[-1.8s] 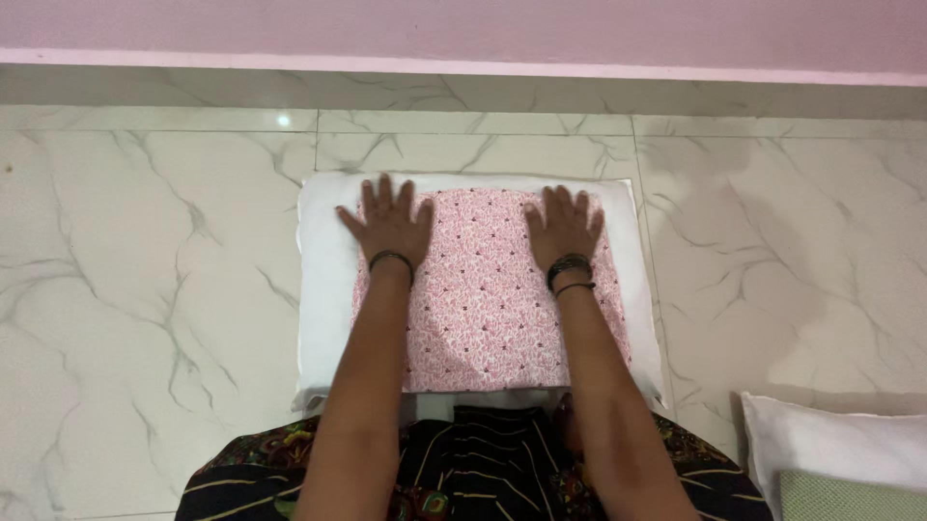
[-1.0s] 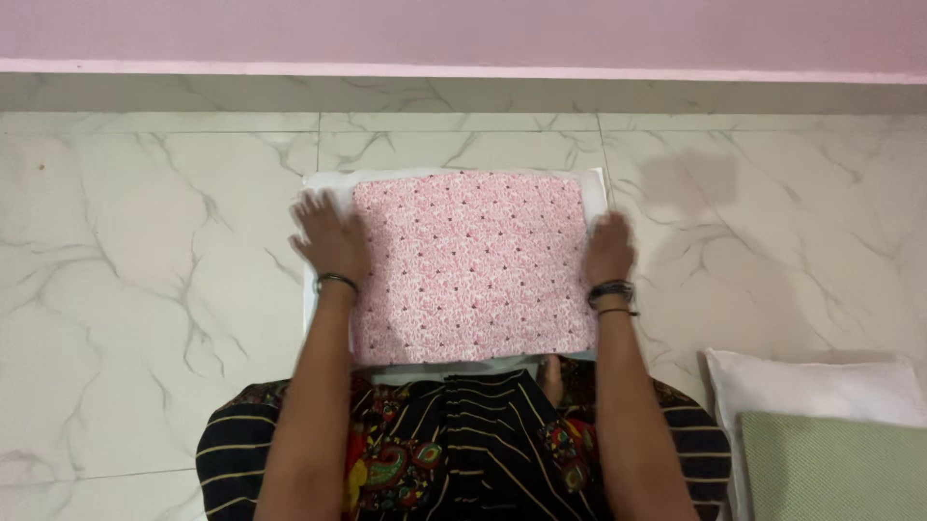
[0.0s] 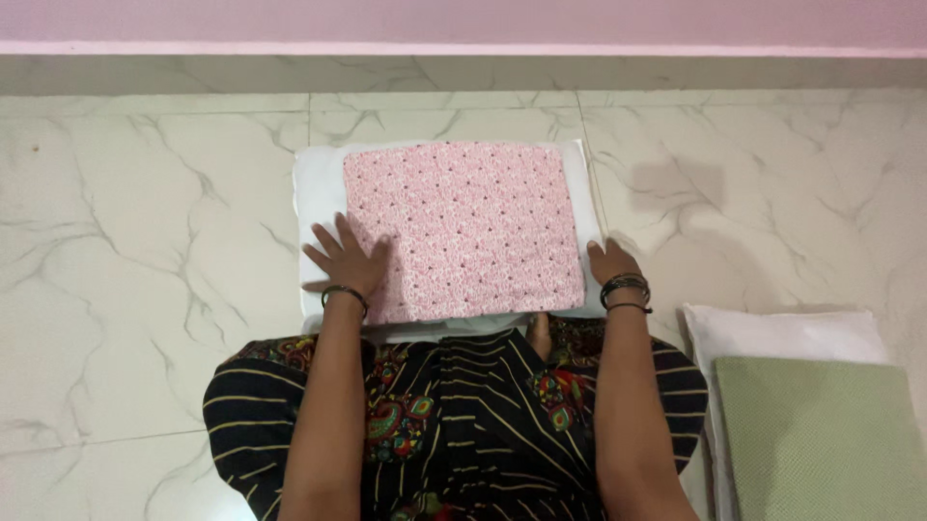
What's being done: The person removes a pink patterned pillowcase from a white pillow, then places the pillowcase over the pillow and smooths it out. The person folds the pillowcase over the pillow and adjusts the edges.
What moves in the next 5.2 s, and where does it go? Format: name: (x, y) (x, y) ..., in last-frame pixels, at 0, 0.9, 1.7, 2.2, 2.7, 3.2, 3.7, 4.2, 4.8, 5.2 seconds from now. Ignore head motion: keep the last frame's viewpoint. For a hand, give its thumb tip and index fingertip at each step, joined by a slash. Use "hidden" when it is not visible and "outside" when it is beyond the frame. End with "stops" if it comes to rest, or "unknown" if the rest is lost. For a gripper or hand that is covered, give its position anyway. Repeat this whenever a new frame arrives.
pink patterned pillowcase: (461, 232) (461, 232) (458, 204) (457, 200) (458, 198) (458, 197) (459, 195) (459, 194) (456, 189) (459, 198)
left hand: (388, 242)/(338, 220) (437, 289)/(407, 231) (360, 269)/(341, 252) (359, 269)/(348, 268) (360, 268)/(351, 270) (354, 264)/(347, 266) (351, 263)/(344, 267) (350, 263)/(340, 258) (344, 245)/(329, 242) (342, 224)/(334, 218)
right hand: (592, 247)/(609, 237) (505, 270)/(523, 231) (578, 253)/(576, 249) (571, 249)/(577, 266) (566, 247)/(572, 264) (568, 263)/(578, 269) (572, 262)/(577, 266) (573, 261)/(577, 259) (579, 234)/(583, 225) (574, 221)/(583, 214)

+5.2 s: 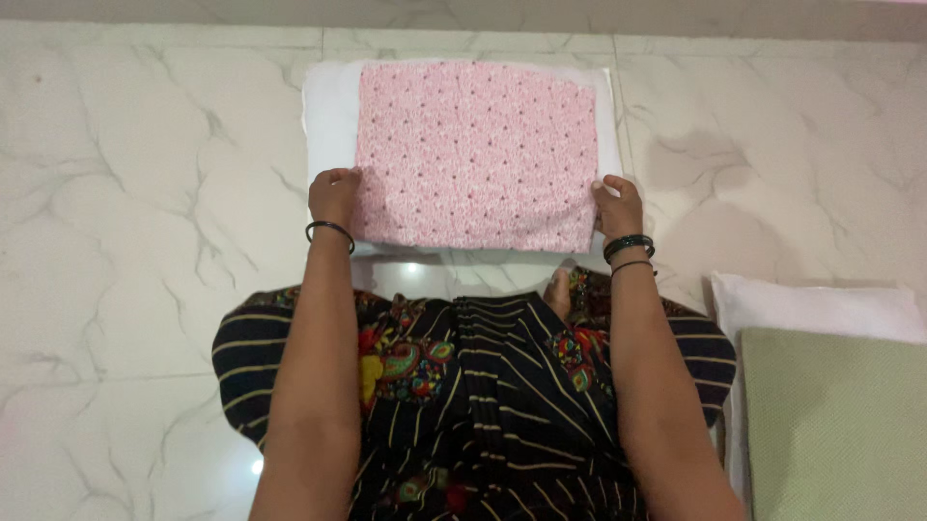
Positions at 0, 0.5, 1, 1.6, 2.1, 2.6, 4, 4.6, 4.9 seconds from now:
pink patterned pillowcase: (477, 156) (481, 172) (475, 177) (476, 179) outside (464, 134) (469, 163) (465, 179) (465, 179)
left hand: (353, 178)/(345, 173) (363, 157)/(350, 149) (359, 142)/(349, 125) (371, 75)/(365, 63) outside (423, 176)/(405, 125) (348, 215)/(335, 172) (393, 155)/(371, 125) (378, 109)/(331, 85)
right hand: (595, 189)/(604, 183) (603, 172)/(600, 174) (600, 167)/(607, 155) (593, 113)/(594, 101) outside (539, 171)/(539, 145) (586, 208)/(608, 186) (512, 162)/(533, 130) (553, 123)/(589, 97)

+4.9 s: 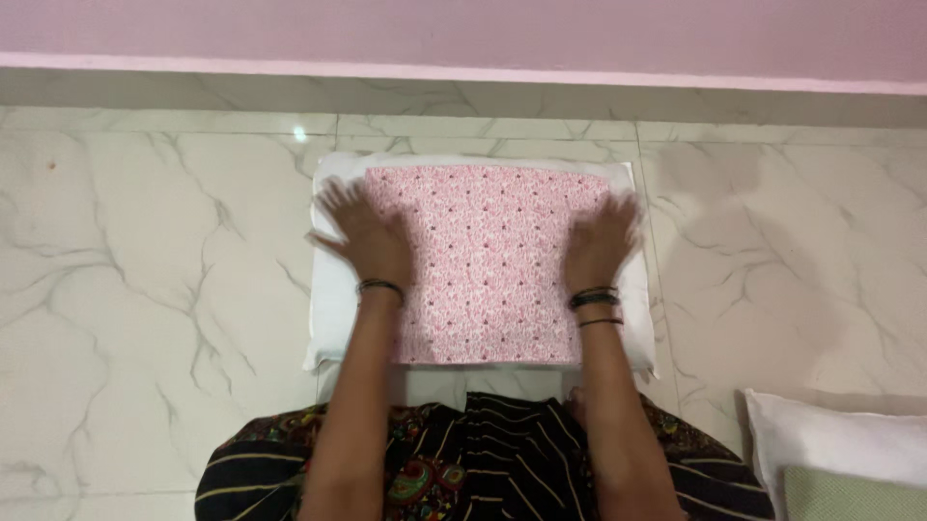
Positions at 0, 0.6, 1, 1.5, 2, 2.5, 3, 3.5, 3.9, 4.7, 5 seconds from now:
pink patterned pillowcase: (488, 262) (488, 262) (488, 262) (488, 262) (488, 262) (487, 257) (507, 320) (508, 268) (492, 288) stops
white pillow: (479, 260) (479, 260) (479, 260) (479, 260) (479, 260) (479, 260) (479, 260) (479, 260) (479, 260) (475, 266) (480, 307)
left hand: (396, 204)/(350, 180) (421, 197)/(394, 173) (351, 213)/(316, 201) (501, 328)/(489, 275) (409, 316)/(345, 271) (386, 310)/(350, 295) (333, 337)/(335, 312) (375, 180)/(329, 148) (472, 280)/(471, 233) (316, 295)/(304, 276) (362, 247)/(329, 220)
right hand: (578, 216)/(615, 191) (560, 202)/(587, 183) (639, 267)/(655, 259) (514, 298)/(542, 257) (592, 311)/(628, 291) (598, 317)/(617, 319) (702, 340)/(696, 325) (689, 189)/(669, 165) (446, 280)/(464, 233) (625, 294)/(639, 294) (604, 251)/(623, 233)

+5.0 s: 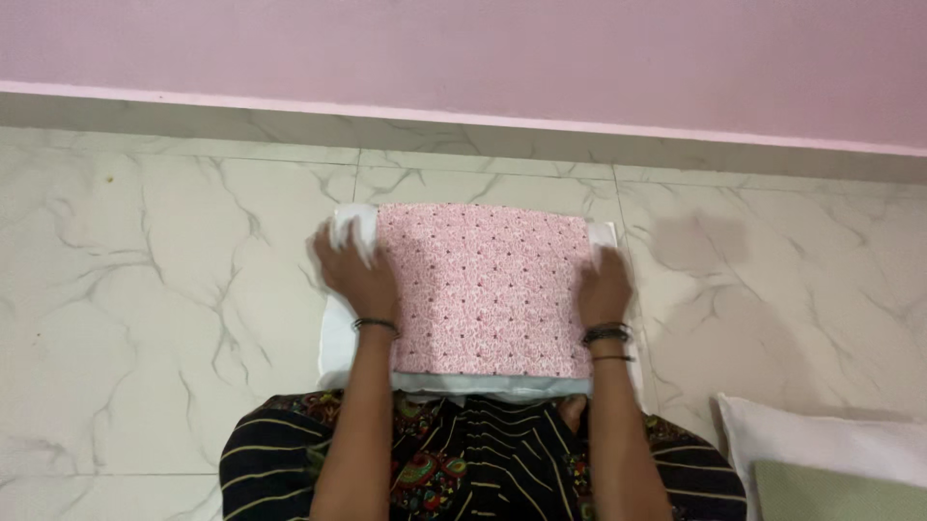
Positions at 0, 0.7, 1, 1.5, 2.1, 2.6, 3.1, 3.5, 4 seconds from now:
pink patterned pillowcase: (484, 289) (484, 289) (484, 289) (487, 250) (489, 237) (480, 254) (474, 266) (479, 282) (487, 280)
white pillow: (472, 300) (472, 300) (472, 300) (485, 278) (477, 265) (472, 270) (481, 272) (478, 281) (476, 281)
left hand: (377, 246)/(352, 222) (411, 218)/(392, 209) (344, 248)/(320, 237) (314, 174)/(321, 186) (328, 233)/(326, 240) (324, 294)/(329, 297) (340, 331)/(333, 338) (323, 338)/(316, 332) (316, 346)/(309, 357)
right hand: (585, 262)/(602, 247) (555, 229)/(566, 227) (599, 244)/(610, 243) (650, 216)/(651, 236) (636, 254)/(637, 264) (620, 290)/(626, 297) (641, 354)/(638, 342) (663, 361)/(662, 343) (646, 344)/(655, 346)

